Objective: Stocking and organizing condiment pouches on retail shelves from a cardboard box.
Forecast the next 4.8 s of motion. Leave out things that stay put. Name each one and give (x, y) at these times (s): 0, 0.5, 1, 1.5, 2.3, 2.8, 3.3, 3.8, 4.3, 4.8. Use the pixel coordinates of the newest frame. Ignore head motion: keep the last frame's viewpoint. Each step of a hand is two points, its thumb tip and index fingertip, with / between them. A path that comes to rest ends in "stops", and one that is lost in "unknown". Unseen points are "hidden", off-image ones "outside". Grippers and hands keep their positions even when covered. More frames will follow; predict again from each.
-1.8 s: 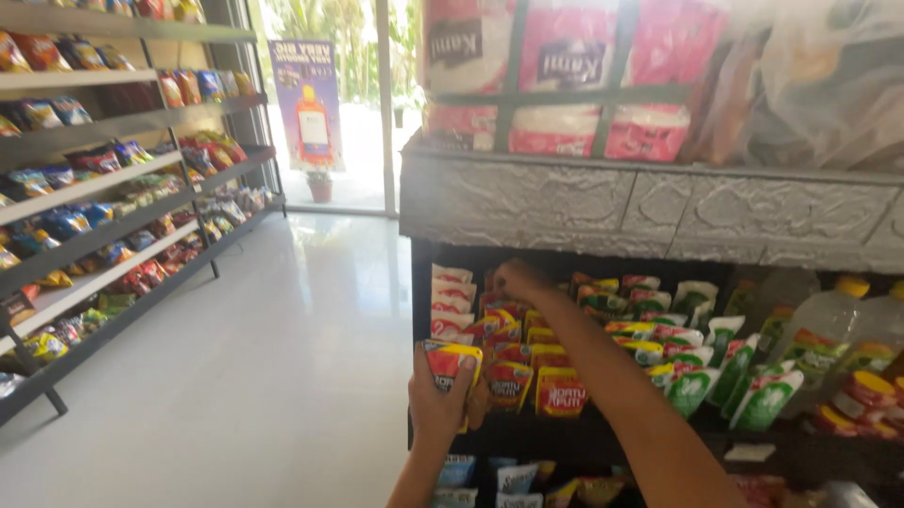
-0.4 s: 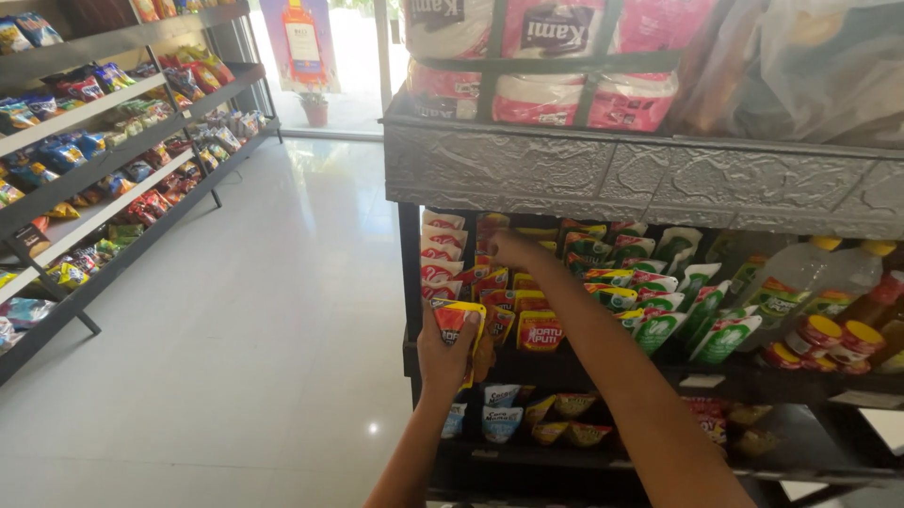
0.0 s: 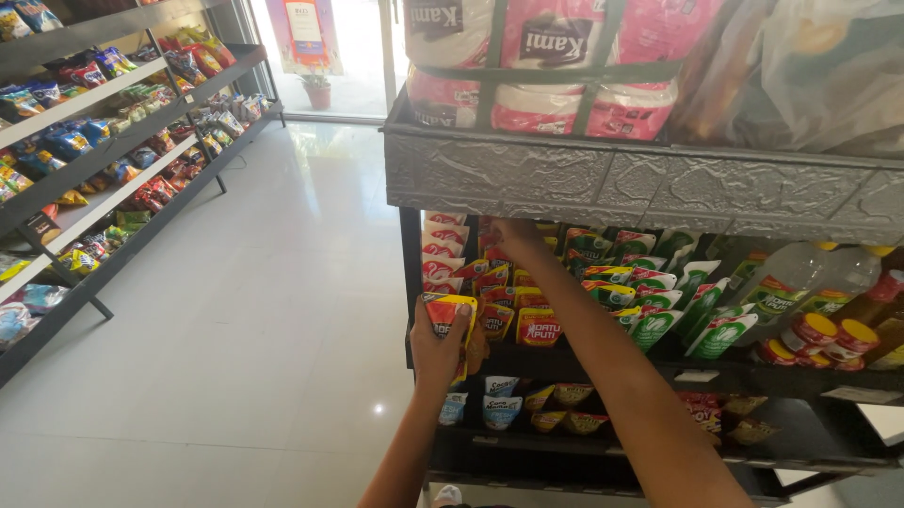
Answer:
orange cloth: (477, 350) (478, 361) (476, 367) (477, 379) (501, 415) (504, 413) (513, 423) (504, 435) (509, 419) (486, 470)
red and yellow Datu Puti pouch: (449, 329) (452, 341) (453, 346) (450, 363) (492, 384) (499, 378) (500, 385) (490, 396) (478, 418) (477, 409)
left hand: (466, 305)/(444, 297) (465, 318)/(447, 306) (468, 325)/(450, 317) (465, 339)/(449, 333) (509, 373)/(494, 355) (523, 373)/(500, 347) (514, 392)/(489, 368) (515, 414)/(477, 387) (452, 392)/(472, 389) (457, 396)/(489, 400)
right hand: (497, 242)/(492, 231) (484, 270)/(481, 267) (507, 273)/(493, 264) (491, 286)/(485, 266) (490, 304)/(491, 285) (504, 312)/(497, 305) (498, 385)/(502, 358) (492, 378)/(496, 370) (489, 434)/(513, 397) (486, 471)/(477, 444)

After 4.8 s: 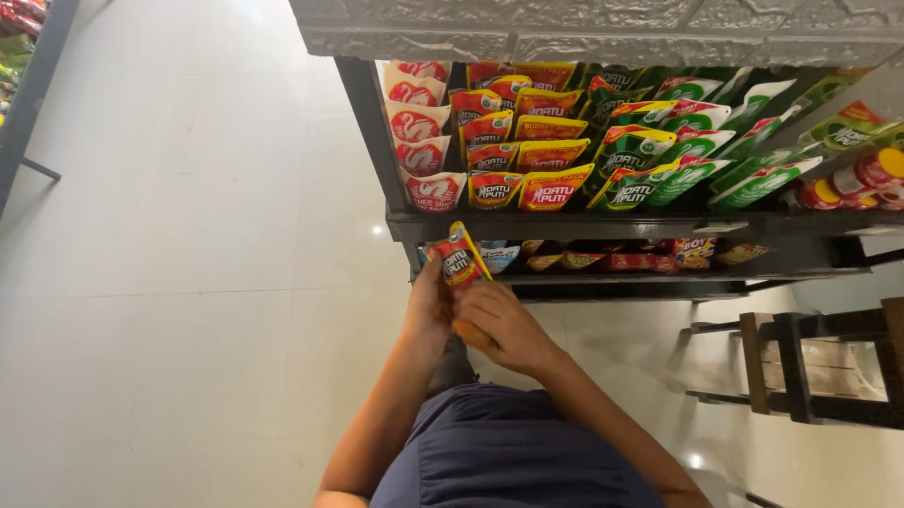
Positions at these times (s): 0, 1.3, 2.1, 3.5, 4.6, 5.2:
orange cloth: (470, 329) (499, 231) (497, 240) (486, 236) stops
red and yellow Datu Puti pouch: (460, 264) (503, 178) (495, 151) hidden (486, 206) (486, 206)
left hand: (437, 252)/(474, 252) (486, 181)/(501, 158) (492, 181)/(493, 176) (497, 176)/(496, 174) (462, 166)/(470, 159) (458, 161)/(459, 157)
right hand: (470, 328)/(461, 305) (485, 245)/(496, 215) (479, 239)/(491, 220) (468, 237)/(481, 229) (481, 238)/(493, 206) (478, 238)/(487, 209)

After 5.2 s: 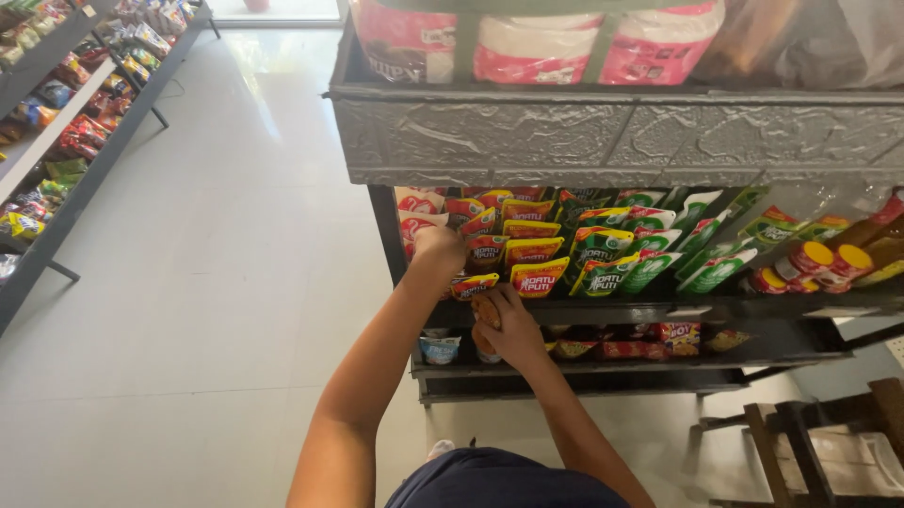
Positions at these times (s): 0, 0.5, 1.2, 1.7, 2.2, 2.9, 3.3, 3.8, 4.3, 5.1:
orange cloth: (486, 315) (484, 323) (491, 325) (504, 343) (742, 396) outside outside outside outside outside
left hand: (455, 255)/(456, 252) (496, 265)/(499, 256) (469, 263)/(475, 257) (494, 263)/(494, 260) (725, 384)/(729, 375) outside outside outside outside outside
right hand: (476, 321)/(483, 294) (477, 323)/(487, 293) (483, 315)/(486, 302) (495, 340)/(497, 313) (740, 391)/(741, 375) outside outside outside outside outside

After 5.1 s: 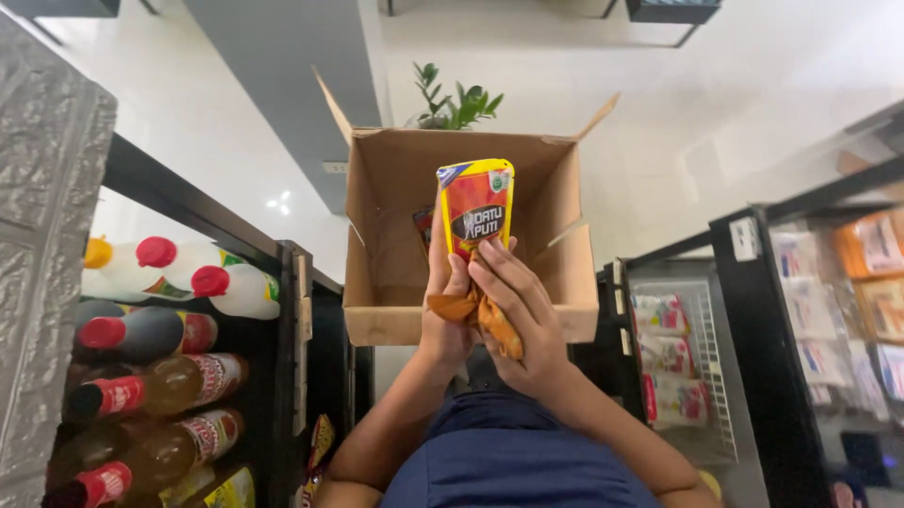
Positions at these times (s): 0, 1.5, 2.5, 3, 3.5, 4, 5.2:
orange cloth: (480, 315) (517, 451) outside outside outside outside outside
red and yellow Datu Puti pouch: (476, 214) (481, 478) outside outside outside outside outside
left hand: (456, 254)/(463, 210) (460, 464)/(457, 431) outside outside outside outside outside
right hand: (481, 319)/(476, 264) (480, 463)/(465, 425) outside outside outside outside outside

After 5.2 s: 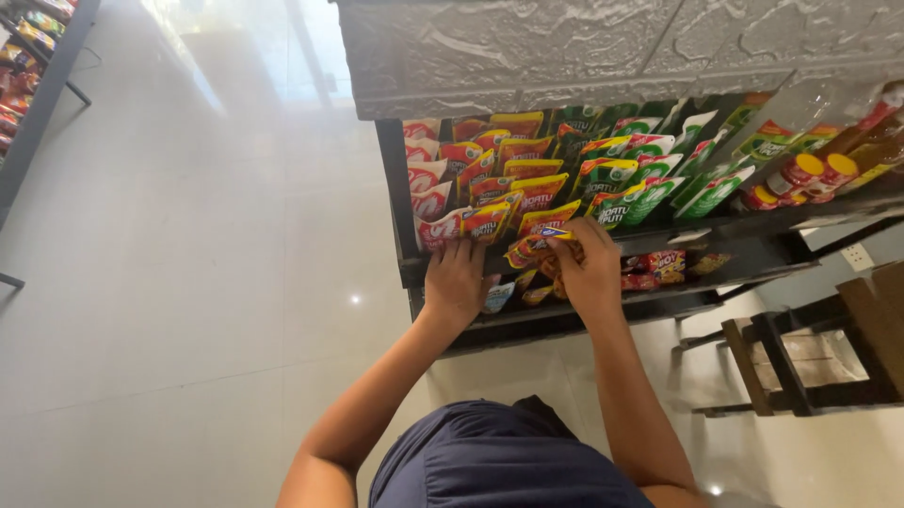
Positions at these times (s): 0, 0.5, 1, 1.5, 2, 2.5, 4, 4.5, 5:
orange cloth: (534, 262) (538, 197) (523, 173) hidden hidden hidden outside outside outside
red and yellow Datu Puti pouch: (545, 243) (580, 178) (548, 156) (502, 172) (495, 169) (495, 173) hidden hidden hidden
left hand: (497, 278)/(481, 244) (465, 208)/(471, 196) (492, 154)/(489, 152) (478, 156)/(478, 147) (476, 156)/(477, 154) (480, 156)/(480, 156) outside outside outside
right hand: (551, 240)/(562, 231) (561, 172)/(574, 165) (548, 151)/(560, 134) (508, 169)/(506, 147) (509, 182)/(516, 177) (517, 178)/(514, 161) outside outside outside

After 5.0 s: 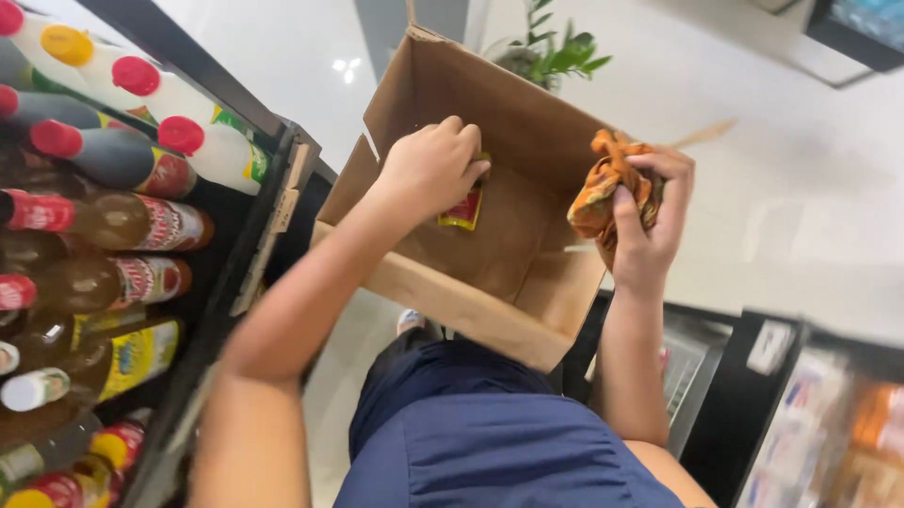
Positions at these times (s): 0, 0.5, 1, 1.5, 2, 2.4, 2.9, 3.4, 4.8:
orange cloth: (613, 195) (550, 170) (574, 164) (524, 169) (225, 499) outside outside outside outside
red and yellow Datu Puti pouch: (463, 202) (465, 187) (474, 211) (386, 231) (214, 457) outside outside outside outside
left hand: (486, 161)/(470, 146) (474, 193)/(459, 170) (491, 228)/(491, 223) (386, 184)/(422, 170) (195, 435)/(244, 370) outside outside outside outside
right hand: (617, 190)/(634, 168) (556, 166)/(550, 153) (591, 158)/(591, 142) (550, 158)/(536, 119) (245, 507)/(173, 484) outside outside outside outside

